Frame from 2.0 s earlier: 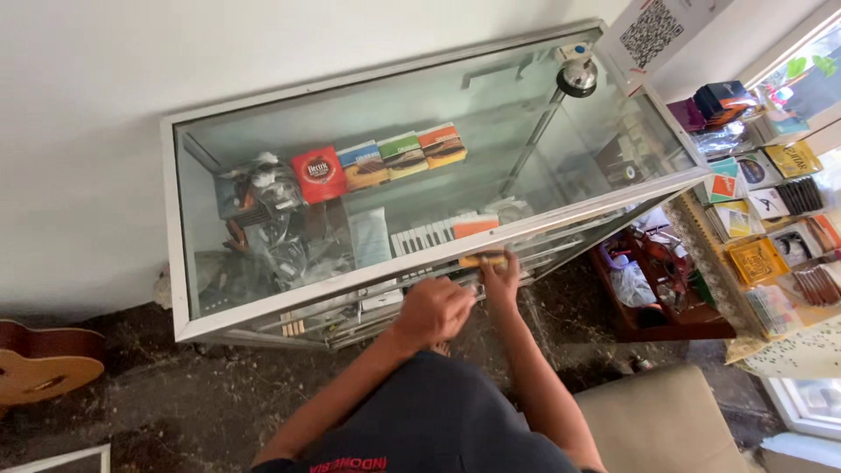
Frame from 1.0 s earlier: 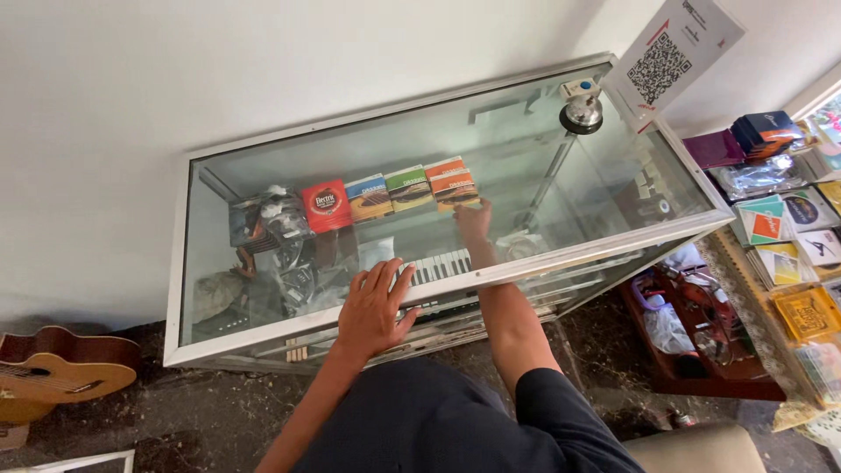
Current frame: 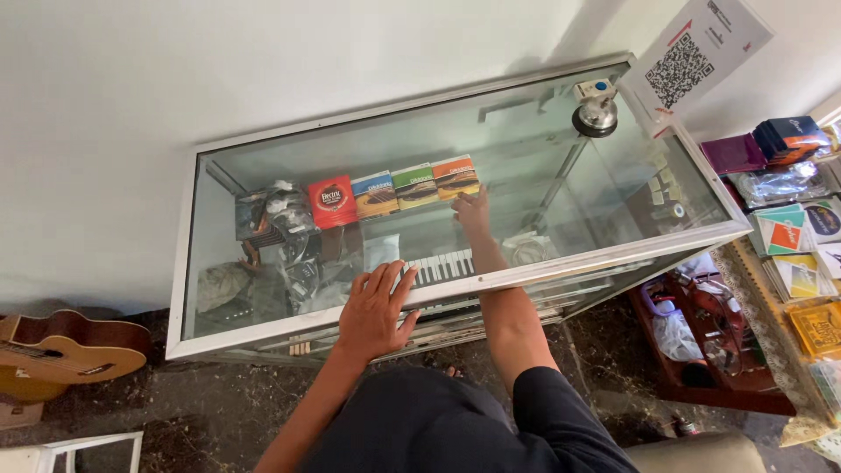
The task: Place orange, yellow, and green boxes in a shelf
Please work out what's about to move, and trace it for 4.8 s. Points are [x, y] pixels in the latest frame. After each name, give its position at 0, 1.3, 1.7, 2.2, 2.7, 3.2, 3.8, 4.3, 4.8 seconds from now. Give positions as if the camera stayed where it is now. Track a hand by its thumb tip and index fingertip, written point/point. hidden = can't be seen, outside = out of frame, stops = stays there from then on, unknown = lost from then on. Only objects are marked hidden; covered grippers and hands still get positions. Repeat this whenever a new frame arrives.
left hand: [415, 313]/[414, 272] [432, 321]/[430, 287] [510, 351]/[516, 318] [607, 418]/[610, 384] [695, 415]/[695, 394] [802, 346]/[802, 331] outside outside outside
right hand: [456, 200]/[484, 185] outside outside outside outside [825, 409]/[816, 415] outside outside outside

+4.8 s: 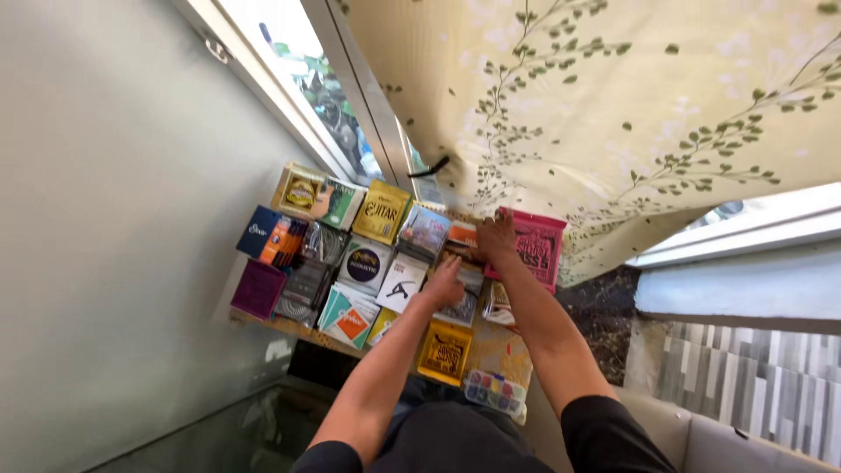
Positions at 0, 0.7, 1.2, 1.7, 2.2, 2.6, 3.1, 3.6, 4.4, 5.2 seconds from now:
orange guitar string pack: [463, 235] [462, 237] [466, 242] [471, 307] [412, 383] outside outside outside outside outside
left hand: [460, 282]/[461, 257] [460, 282]/[459, 266] [455, 281]/[456, 267] [445, 319]/[452, 324] [402, 408]/[403, 386] outside outside outside outside outside
right hand: [467, 249]/[481, 224] [469, 239]/[479, 226] [478, 223]/[478, 223] [485, 293]/[476, 294] [422, 406]/[417, 392] outside outside outside outside outside

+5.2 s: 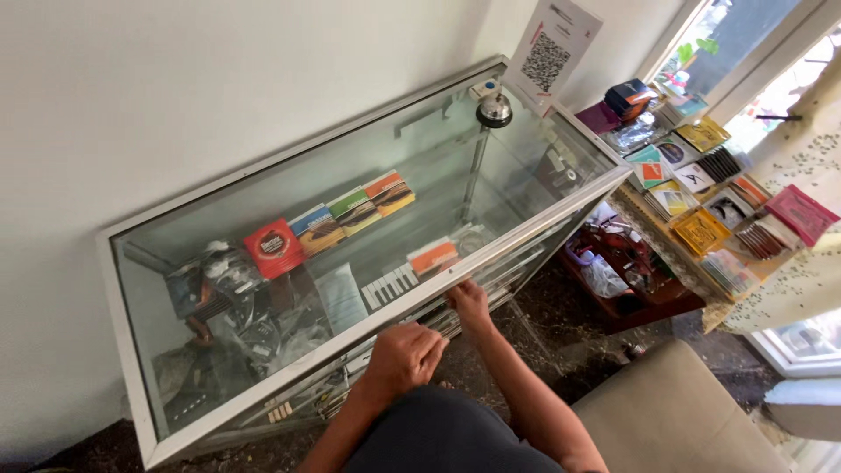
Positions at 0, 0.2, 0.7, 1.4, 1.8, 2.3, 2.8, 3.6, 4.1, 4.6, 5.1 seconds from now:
orange guitar string pack: [435, 263] [434, 242] [403, 212] [389, 200] stops
left hand: [445, 338]/[428, 352] [420, 320]/[413, 305] [405, 322]/[405, 299] [407, 326]/[404, 302] [406, 324]/[405, 301] [410, 322]/[409, 299] [409, 322]/[408, 298] [486, 357]/[491, 343] [453, 389]/[455, 391] [519, 359]/[509, 361] [564, 335]/[553, 336]
right hand: [448, 285]/[449, 288] [439, 253]/[436, 257] [417, 225]/[415, 229] [399, 218]/[407, 207] [396, 213]/[415, 202] [398, 212]/[414, 196] [402, 227]/[406, 217] [507, 356]/[500, 353] [558, 380]/[552, 383] [640, 410]/[633, 411] [649, 425]/[640, 425]

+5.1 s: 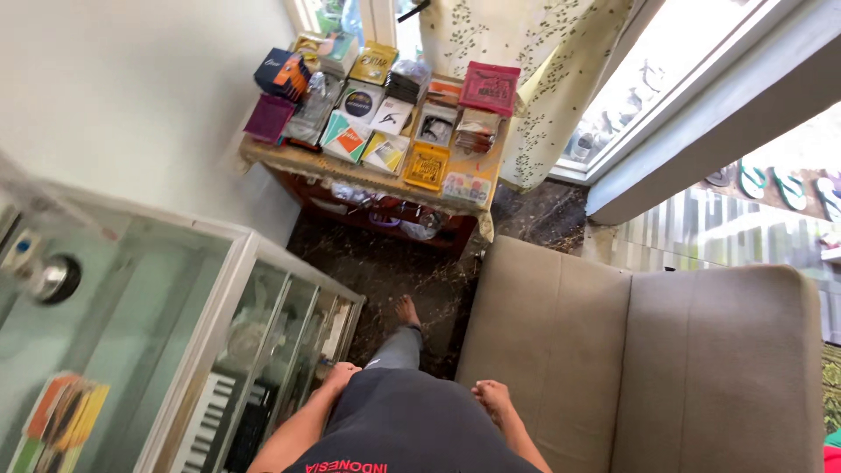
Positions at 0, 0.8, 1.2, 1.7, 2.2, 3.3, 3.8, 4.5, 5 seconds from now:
orange guitar string pack: [444, 91] [444, 91] [444, 91] [444, 91] [439, 83] [443, 87] [446, 85] [447, 83] [449, 68]
left hand: [365, 367]/[356, 377] [396, 227]/[398, 227] [419, 134]/[420, 124] [446, 87]/[444, 69] [447, 111]/[444, 92] [438, 83]/[444, 69] [427, 79]/[423, 53] stops
right hand: [478, 381]/[473, 386] [445, 192]/[447, 194] [451, 96]/[455, 91] [448, 83]/[455, 64] [448, 77]/[455, 58] [452, 62]/[451, 63] [455, 60]/[453, 62] [455, 59]/[452, 59] [460, 45]/[459, 45]

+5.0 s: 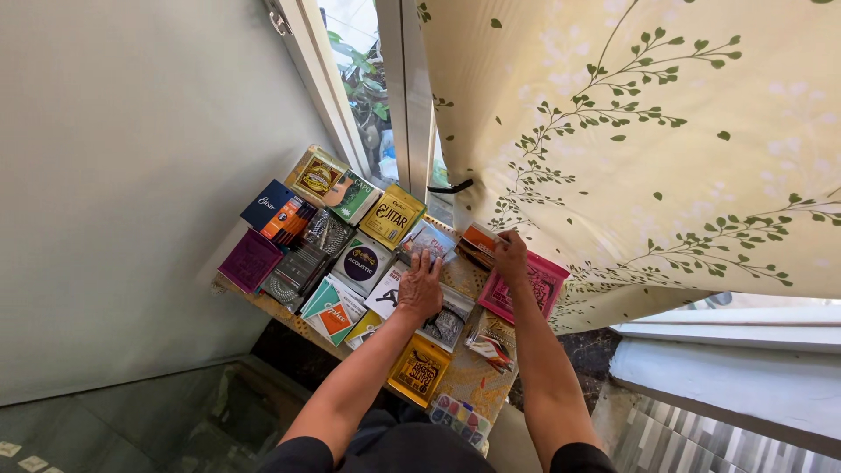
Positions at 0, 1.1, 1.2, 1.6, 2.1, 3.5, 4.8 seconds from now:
orange guitar string pack: [480, 244] [452, 313] [440, 332] [387, 394] outside outside outside
left hand: [437, 289]/[439, 259] [432, 322]/[433, 323] [419, 341]/[421, 343] [359, 413]/[365, 410] outside outside outside
right hand: [497, 239]/[496, 236] [461, 307]/[464, 302] [444, 329]/[448, 327] [383, 423]/[385, 423] outside outside outside

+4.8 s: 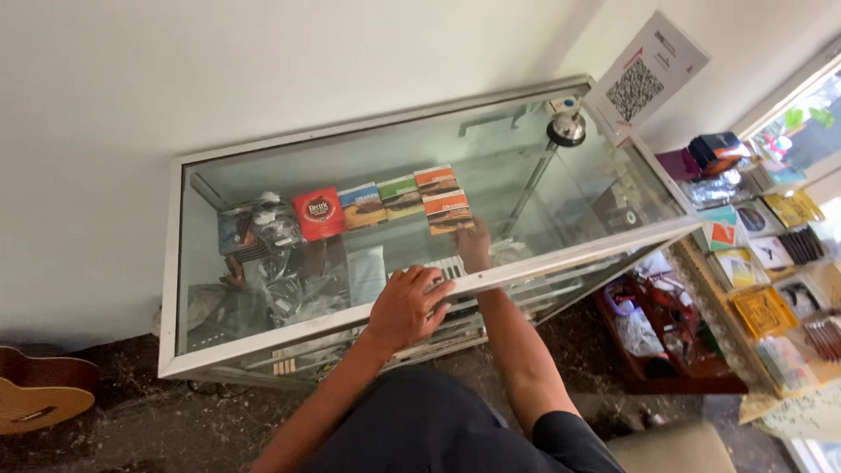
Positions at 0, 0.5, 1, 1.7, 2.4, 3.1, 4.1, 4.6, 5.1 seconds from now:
orange guitar string pack: [448, 212] [444, 195] [440, 187] stops
left hand: [446, 306]/[451, 286] [448, 309]/[456, 287] [446, 305]/[456, 286] [444, 303]/[456, 286] [449, 306]/[461, 288] [516, 418]/[525, 407] [700, 377]/[705, 366] [727, 299]/[723, 286] [741, 291]/[745, 273]
right hand: [459, 225]/[470, 218] [457, 205]/[468, 199] [451, 202]/[468, 194] [449, 202]/[470, 189] [482, 328]/[479, 357] [568, 417]/[561, 421] [688, 383]/[680, 385] [755, 311]/[749, 315] [753, 287]/[745, 292]

